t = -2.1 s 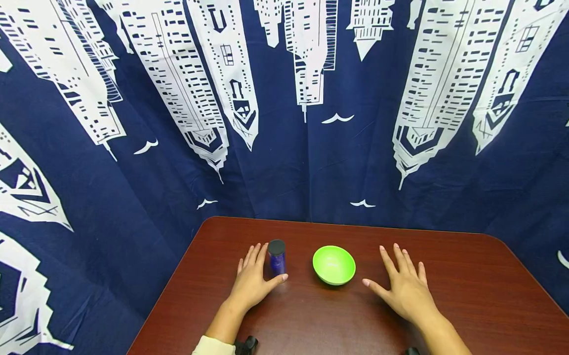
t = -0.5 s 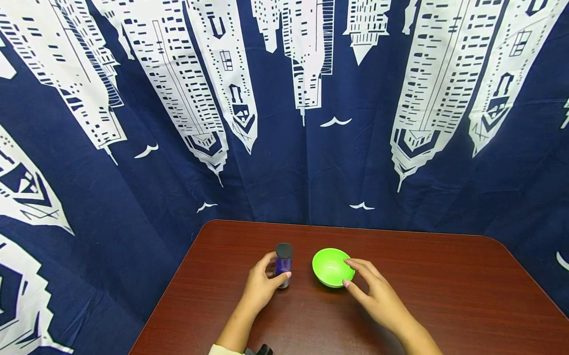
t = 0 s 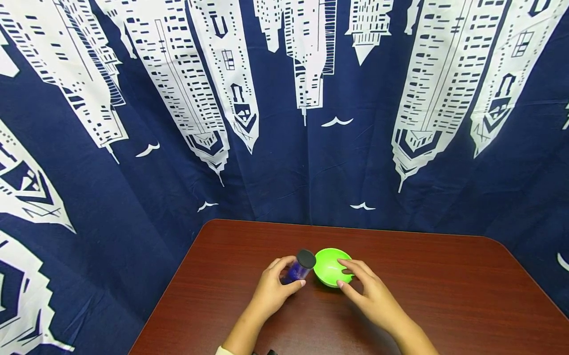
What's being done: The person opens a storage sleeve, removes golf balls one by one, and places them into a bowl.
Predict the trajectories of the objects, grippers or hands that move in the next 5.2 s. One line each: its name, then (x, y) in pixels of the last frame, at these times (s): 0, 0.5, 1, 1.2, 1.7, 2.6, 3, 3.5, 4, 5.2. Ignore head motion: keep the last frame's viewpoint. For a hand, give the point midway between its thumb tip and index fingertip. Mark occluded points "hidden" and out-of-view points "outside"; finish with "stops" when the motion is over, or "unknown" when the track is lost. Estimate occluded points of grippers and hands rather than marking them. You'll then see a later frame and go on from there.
clear plastic golf ball sleeve: (296, 272) (305, 279) (309, 284) (311, 286) (312, 288) (312, 286) (310, 285) (311, 283) (305, 276) (299, 269)
black round sleeve cap: (306, 258) (321, 270) (329, 279) (331, 282) (333, 286) (333, 283) (335, 280) (339, 277) (355, 265) (369, 275)
blue golf ball: (300, 268) (312, 276) (317, 282) (319, 284) (320, 287) (320, 285) (319, 282) (319, 279) (312, 270) (305, 263)
blue golf ball: (294, 274) (302, 280) (307, 285) (308, 287) (309, 289) (309, 287) (308, 286) (308, 283) (303, 278) (297, 270)
blue golf ball: (289, 279) (294, 283) (299, 288) (299, 290) (299, 291) (299, 290) (298, 289) (298, 287) (294, 283) (289, 277)
left hand: (308, 269) (318, 277) (321, 284) (322, 286) (322, 288) (323, 286) (321, 285) (322, 282) (315, 274) (309, 267)
right hand: (343, 272) (335, 274) (332, 279) (334, 283) (334, 288) (335, 284) (336, 282) (340, 278) (358, 266) (373, 274)

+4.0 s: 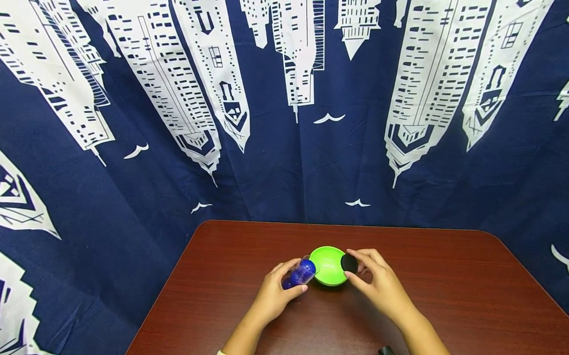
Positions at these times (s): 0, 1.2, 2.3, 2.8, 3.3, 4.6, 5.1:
black round sleeve cap: (349, 263) (364, 272) (363, 281) stops
blue golf ball: (307, 269) (299, 262) (299, 262) (299, 262) (305, 265) (316, 273) (323, 274)
blue golf ball: (289, 283) (284, 277) (283, 277) (282, 277) (283, 277) (291, 265) (290, 265)
right hand: (352, 263) (369, 271) (368, 273) (358, 263) (341, 268) (332, 275) (330, 274)

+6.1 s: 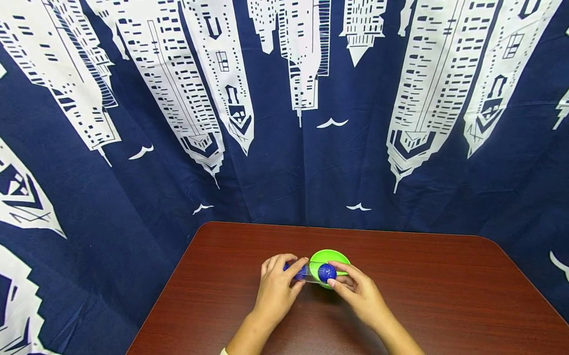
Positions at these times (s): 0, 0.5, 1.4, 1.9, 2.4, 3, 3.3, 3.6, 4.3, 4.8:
clear plastic golf ball sleeve: (304, 271) (300, 268) (298, 264) (297, 264) (298, 264) (300, 265) (300, 266) (300, 265) stops
blue golf ball: (300, 271) (294, 270) (293, 266) (292, 267) (294, 267) (296, 268) (296, 269) (295, 268) (291, 265) (290, 266)
blue golf ball: (288, 267) (287, 270) (286, 276) (285, 277) (286, 278) (288, 279) (288, 278) (287, 278) (282, 274) (281, 272)
left hand: (313, 271) (307, 268) (305, 263) (305, 264) (305, 264) (307, 265) (307, 265) (307, 264) (302, 261) (302, 264)
right hand: (335, 272) (336, 267) (334, 266) (331, 267) (330, 269) (329, 271) (329, 270) (329, 268) (332, 260) (333, 261)

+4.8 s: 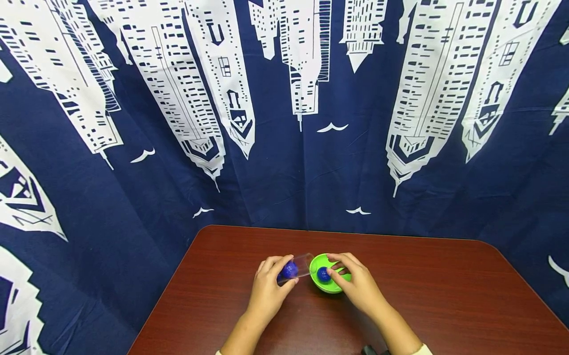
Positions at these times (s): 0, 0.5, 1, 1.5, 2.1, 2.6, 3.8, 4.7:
clear plastic golf ball sleeve: (295, 268) (298, 267) (301, 271) (304, 272) (305, 275) (304, 275) (301, 274) (299, 269)
blue golf ball: (290, 269) (291, 268) (294, 270) (297, 271) (322, 277) (321, 277) (325, 274) (336, 269)
blue golf ball: (281, 275) (282, 271) (283, 266) (286, 265) (305, 274) (304, 274) (285, 270) hidden
right hand: (333, 264) (332, 269) (329, 272) (328, 275) (328, 275) (328, 276) (331, 273) (340, 268)

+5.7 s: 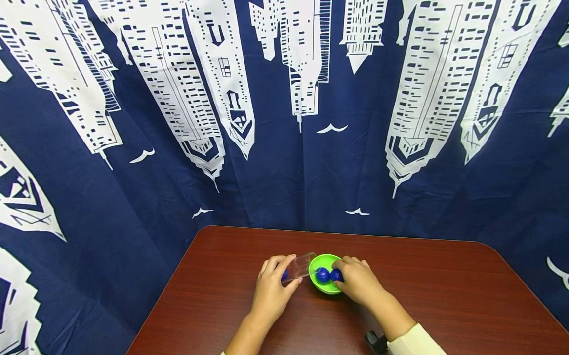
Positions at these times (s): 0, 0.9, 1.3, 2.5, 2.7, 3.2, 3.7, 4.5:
blue golf ball: (284, 276) (284, 276) (284, 277) (282, 266) (284, 265) (287, 267) (288, 267) (322, 276)

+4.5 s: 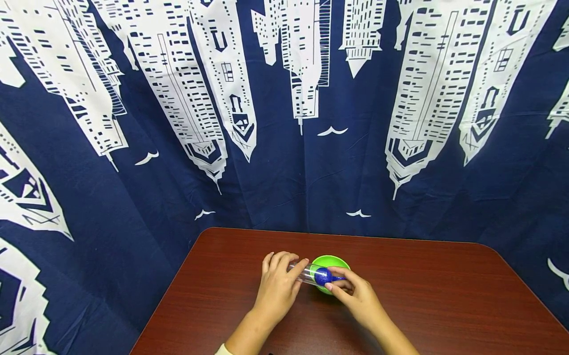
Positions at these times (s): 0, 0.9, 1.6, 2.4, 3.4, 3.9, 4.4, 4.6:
clear plastic golf ball sleeve: (307, 274) (307, 274) (302, 272) (298, 269) (293, 271) stops
left hand: (310, 271) (311, 272) (308, 271) (304, 270) (302, 269) stops

